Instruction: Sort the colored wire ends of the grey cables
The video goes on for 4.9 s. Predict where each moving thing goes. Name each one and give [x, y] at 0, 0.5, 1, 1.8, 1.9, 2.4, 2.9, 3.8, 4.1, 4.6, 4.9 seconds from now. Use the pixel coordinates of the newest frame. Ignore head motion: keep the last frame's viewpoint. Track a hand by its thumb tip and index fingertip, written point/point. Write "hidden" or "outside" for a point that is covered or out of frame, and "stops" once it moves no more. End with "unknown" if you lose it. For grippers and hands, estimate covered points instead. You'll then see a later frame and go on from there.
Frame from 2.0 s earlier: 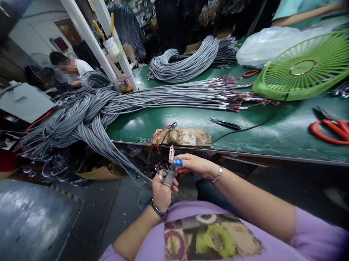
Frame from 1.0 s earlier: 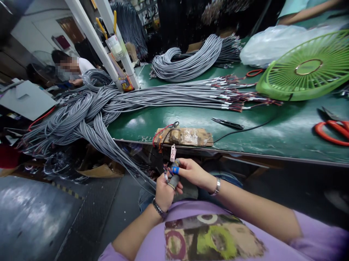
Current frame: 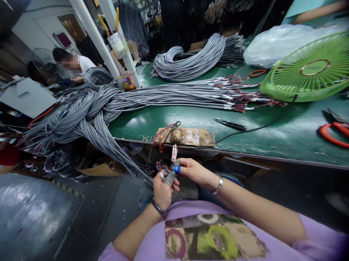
right hand: [171, 169]/[176, 171] [172, 168]/[176, 171] [169, 170]/[171, 170] [172, 170]/[176, 172] [172, 168]/[176, 170] [175, 150]/[174, 157] [175, 143]/[170, 152] [175, 143]/[171, 150] [179, 143]/[171, 151] [173, 171]/[176, 171] [173, 169]/[176, 170]

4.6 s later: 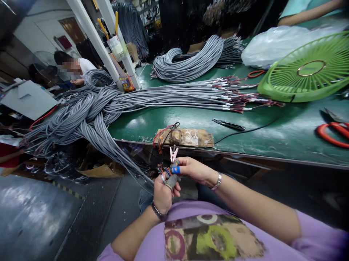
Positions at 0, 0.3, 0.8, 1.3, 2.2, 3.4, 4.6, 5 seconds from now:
left hand: [176, 174]/[176, 181] [172, 172]/[175, 181] [171, 165]/[175, 173] [174, 166]/[175, 173] [165, 171]/[167, 177] [173, 166]/[176, 172] [171, 168]/[172, 174] [169, 167]/[169, 173]
right hand: [172, 172]/[175, 172] [172, 169]/[175, 170] [175, 148]/[173, 158] [175, 146]/[170, 155] [167, 170]/[171, 171] [175, 146]/[169, 153] [177, 144]/[171, 155] [174, 147]/[170, 153]

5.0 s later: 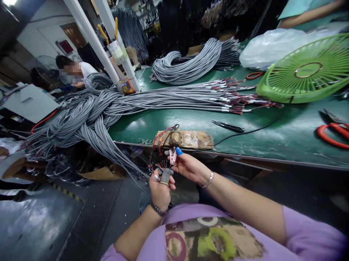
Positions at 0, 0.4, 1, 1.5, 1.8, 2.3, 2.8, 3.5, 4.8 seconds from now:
bunch of grey cables with colored wire ends: [130, 168] [130, 168] [130, 169] [130, 169] [130, 169] [130, 169] [129, 176] [127, 192] [132, 178]
left hand: [168, 170]/[169, 175] [170, 168]/[171, 174] [168, 174]/[170, 176] [170, 176]/[171, 171] [173, 174]/[174, 169] [173, 174]/[175, 171] [170, 177]/[174, 173] [195, 208]/[196, 210] [188, 192]/[187, 198]
right hand: [174, 149]/[170, 155] [174, 148]/[171, 154] [172, 170]/[174, 171] [172, 154]/[174, 161] [176, 146]/[171, 158] [178, 145]/[172, 157] [186, 163]/[183, 167] [191, 202]/[192, 199] [181, 190]/[183, 187]

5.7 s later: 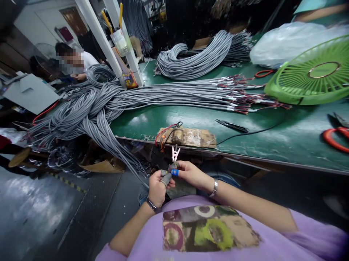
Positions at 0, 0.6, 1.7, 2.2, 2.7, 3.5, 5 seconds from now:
left hand: [171, 173]/[170, 177] [168, 170]/[168, 172] [183, 181]/[181, 188] [175, 176]/[175, 181] [172, 172]/[172, 178] [173, 167]/[174, 170] [177, 166]/[177, 174]
right hand: [170, 172]/[171, 173] [171, 175]/[178, 174] [171, 167]/[177, 169] [171, 173]/[176, 173] [172, 171]/[177, 173] [177, 144]/[172, 153] [175, 147]/[173, 153]

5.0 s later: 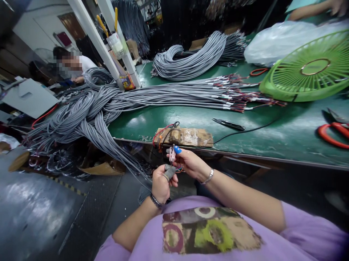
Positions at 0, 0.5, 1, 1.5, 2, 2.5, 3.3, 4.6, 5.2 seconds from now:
left hand: [175, 166]/[175, 174] [173, 168]/[173, 175] [171, 166]/[171, 173] [172, 169]/[172, 176] [183, 176]/[180, 182] [181, 173]/[178, 178] [171, 170]/[172, 175] [175, 166]/[176, 170] [173, 166]/[173, 171]
right hand: [173, 147]/[170, 153] [176, 144]/[170, 154] [173, 145]/[169, 153] [174, 148]/[170, 159] [172, 172]/[178, 173] [174, 169]/[177, 171] [168, 168]/[171, 168] [173, 144]/[171, 154] [174, 145]/[169, 153]

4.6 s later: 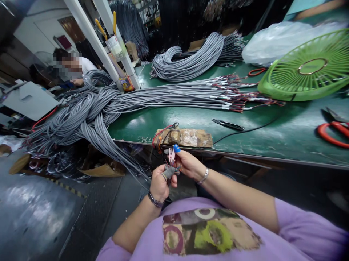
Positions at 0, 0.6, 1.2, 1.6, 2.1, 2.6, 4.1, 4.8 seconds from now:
left hand: [174, 167]/[176, 172] [172, 167]/[173, 172] [173, 167]/[175, 172] [171, 170]/[173, 176] [168, 165]/[170, 169] [172, 165]/[174, 170] [175, 175]/[174, 183] [177, 176]/[174, 183]
right hand: [172, 145]/[171, 155] [173, 146]/[168, 154] [175, 146]/[170, 154] [176, 148]/[171, 160] [176, 147]/[171, 157] [174, 145]/[170, 155] [174, 171]/[173, 170] [175, 175]/[176, 175]

